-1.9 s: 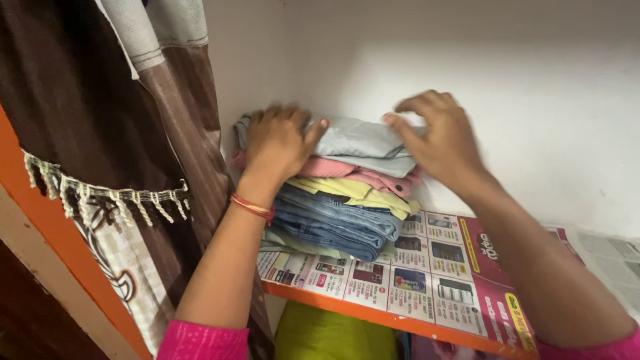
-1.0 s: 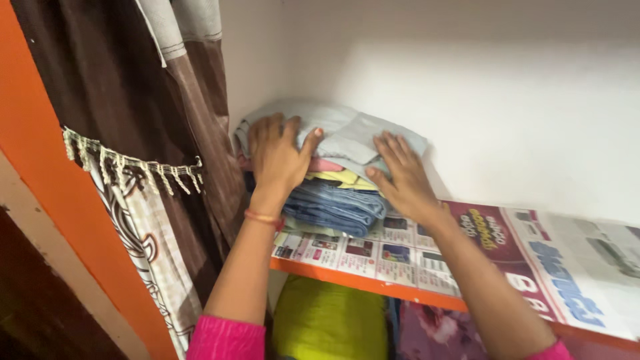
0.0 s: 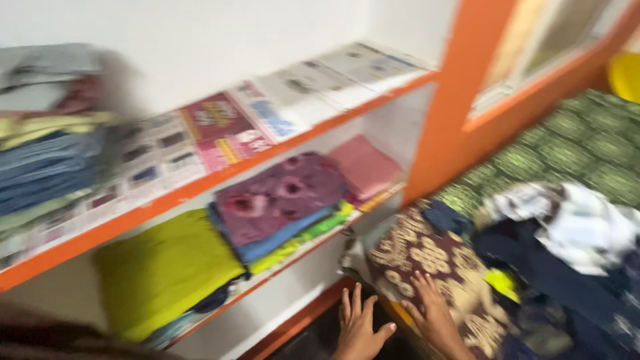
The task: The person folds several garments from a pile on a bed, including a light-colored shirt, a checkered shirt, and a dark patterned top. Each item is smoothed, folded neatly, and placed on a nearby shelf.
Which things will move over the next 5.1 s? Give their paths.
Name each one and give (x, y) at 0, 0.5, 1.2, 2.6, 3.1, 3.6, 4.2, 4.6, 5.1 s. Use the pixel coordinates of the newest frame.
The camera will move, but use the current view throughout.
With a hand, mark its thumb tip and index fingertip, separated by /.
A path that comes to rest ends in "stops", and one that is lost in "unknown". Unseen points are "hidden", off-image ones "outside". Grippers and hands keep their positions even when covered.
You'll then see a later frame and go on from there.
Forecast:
white and grey checkered shirt: (570, 222) (570, 222) (570, 222) (576, 242) (580, 274) (589, 304) (565, 327) (456, 340) (384, 348)
left hand: (393, 328)/(372, 298) (513, 341)/(495, 311) (540, 299)/(520, 277) (589, 342)/(587, 348) (510, 266)/(509, 280) (564, 309)/(560, 304) (522, 309)/(543, 324) (393, 291)/(414, 281) (351, 322)/(347, 306)
right hand: (408, 305)/(415, 281) (528, 347)/(548, 332) (577, 316)/(594, 304) (630, 306)/(608, 295) outside outside outside/(564, 337) outside outside/(466, 358)

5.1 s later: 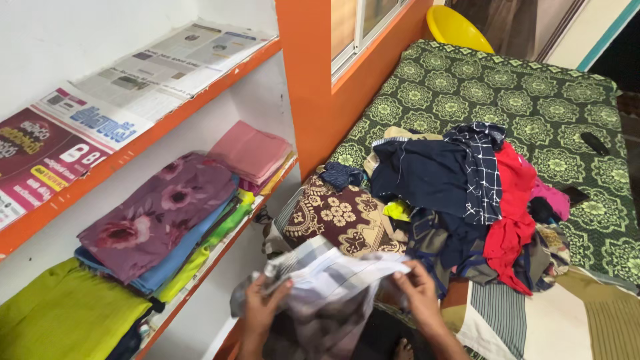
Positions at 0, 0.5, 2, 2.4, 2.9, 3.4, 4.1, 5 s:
white and grey checkered shirt: (325, 290) (352, 273) (364, 306) (338, 336) (326, 317) (332, 224) (319, 333) (337, 311)
left hand: (291, 283)/(284, 271) (310, 308)/(319, 287) (340, 307)/(318, 271) (332, 290)/(333, 283) (286, 308)/(284, 296) (257, 202)/(251, 204) (286, 299)/(284, 297) (300, 309)/(310, 295)
right hand: (396, 274)/(394, 270) (398, 259)/(400, 239) (395, 262)/(376, 261) (353, 324)/(352, 275) (381, 286)/(366, 268) (399, 174)/(394, 152) (348, 328)/(346, 312) (360, 280)/(354, 274)

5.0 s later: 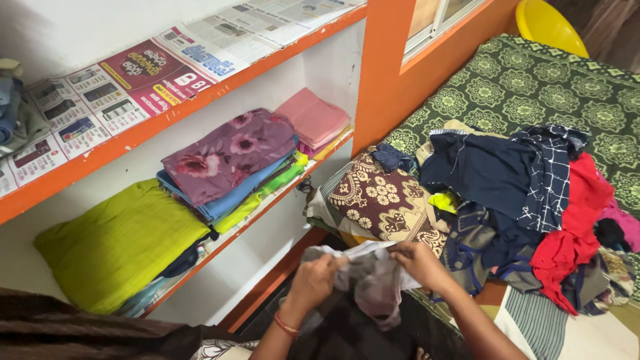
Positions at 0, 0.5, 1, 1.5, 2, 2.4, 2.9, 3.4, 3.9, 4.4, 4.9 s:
white and grey checkered shirt: (368, 278) (378, 286) (361, 262) (367, 264) (369, 267) (372, 273) (374, 265) (362, 277) (356, 259) (361, 232) (362, 230)
left hand: (334, 267)/(346, 257) (356, 256)/(354, 241) (343, 236)/(334, 231) (342, 237)/(331, 232) (354, 230)/(349, 227) (375, 229)/(370, 221) (380, 239)/(372, 220) (369, 249)/(379, 231) (348, 220)/(352, 204) (353, 195)/(351, 189) (349, 184)/(352, 173)
right hand: (394, 257)/(389, 250) (399, 256)/(398, 252) (409, 248)/(407, 238) (401, 254)/(403, 243) (402, 235)/(416, 234) (379, 240)/(387, 233) (393, 247)/(396, 240) (389, 264)/(384, 251) (390, 286)/(385, 271) (396, 279)/(401, 261) (411, 295)/(401, 276)

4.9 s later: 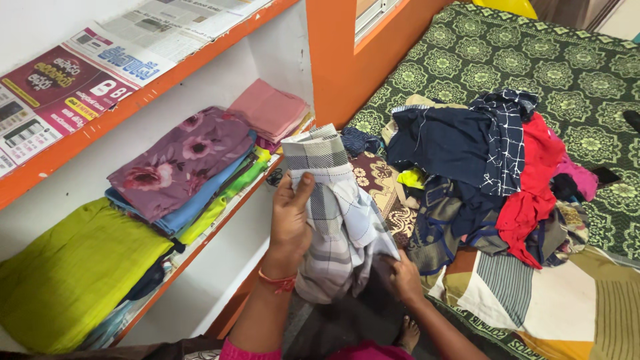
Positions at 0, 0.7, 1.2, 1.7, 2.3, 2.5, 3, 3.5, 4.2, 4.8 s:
white and grey checkered shirt: (335, 220) (332, 212) (404, 220) (401, 220) (388, 213) (405, 227) (506, 269) (615, 270) outside (548, 298)
left hand: (307, 176)/(311, 164) (281, 169)/(279, 159) (314, 206)/(307, 199) (327, 186)/(327, 179) (333, 192)/(325, 171) (353, 195)/(354, 184) (449, 218)/(451, 215) (624, 183)/(626, 179) (614, 226)/(629, 223) (467, 298)/(475, 290)
right hand: (393, 276)/(382, 259) (419, 243)/(417, 245) (512, 204)/(507, 199) (520, 206)/(514, 212) (562, 218)/(553, 221) (582, 240)/(570, 248) outside outside outside outside

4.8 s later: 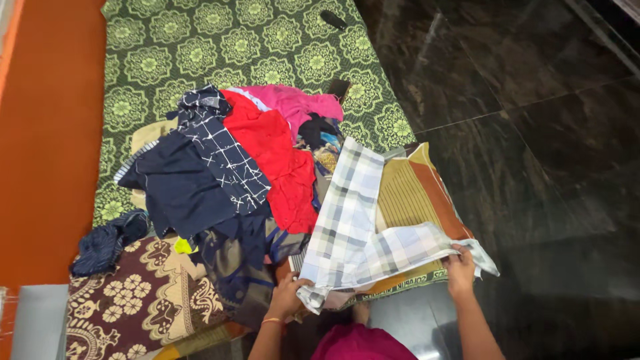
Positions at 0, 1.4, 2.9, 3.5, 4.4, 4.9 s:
white and grey checkered shirt: (360, 240) (339, 223) (362, 229) (362, 233) (367, 240) (365, 210)
left hand: (311, 299)/(313, 283) (330, 313)/(327, 279) (348, 319)/(358, 293) (361, 319)/(372, 310) (353, 255)/(353, 250) (331, 207)/(333, 202)
right hand: (454, 244)/(452, 238) (346, 214)/(351, 197) (407, 265)/(389, 251) (386, 288)/(381, 249) (400, 298)/(393, 291) (377, 222)/(380, 209)

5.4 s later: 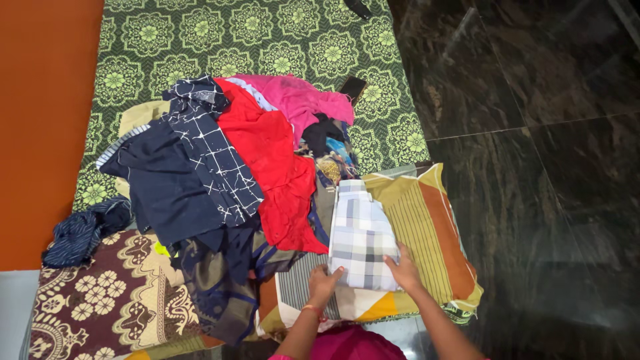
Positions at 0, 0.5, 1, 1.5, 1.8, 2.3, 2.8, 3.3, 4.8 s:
white and grey checkered shirt: (362, 238) (360, 243) (344, 256) (335, 272) (315, 272) (309, 286) (255, 308) outside hidden
left hand: (344, 266)/(326, 265) (332, 269)/(328, 262) (340, 297)/(334, 290) (319, 288)/(318, 276) (287, 295)/(281, 293) (298, 283)/(296, 268) (198, 349)/(218, 328) outside unknown
right hand: (381, 256)/(398, 238) (380, 263)/(380, 254) (370, 266)/(377, 256) (381, 267)/(387, 255) (370, 267)/(381, 256) (363, 269)/(362, 267) (305, 293)/(271, 298) (256, 304)/(238, 299) unknown

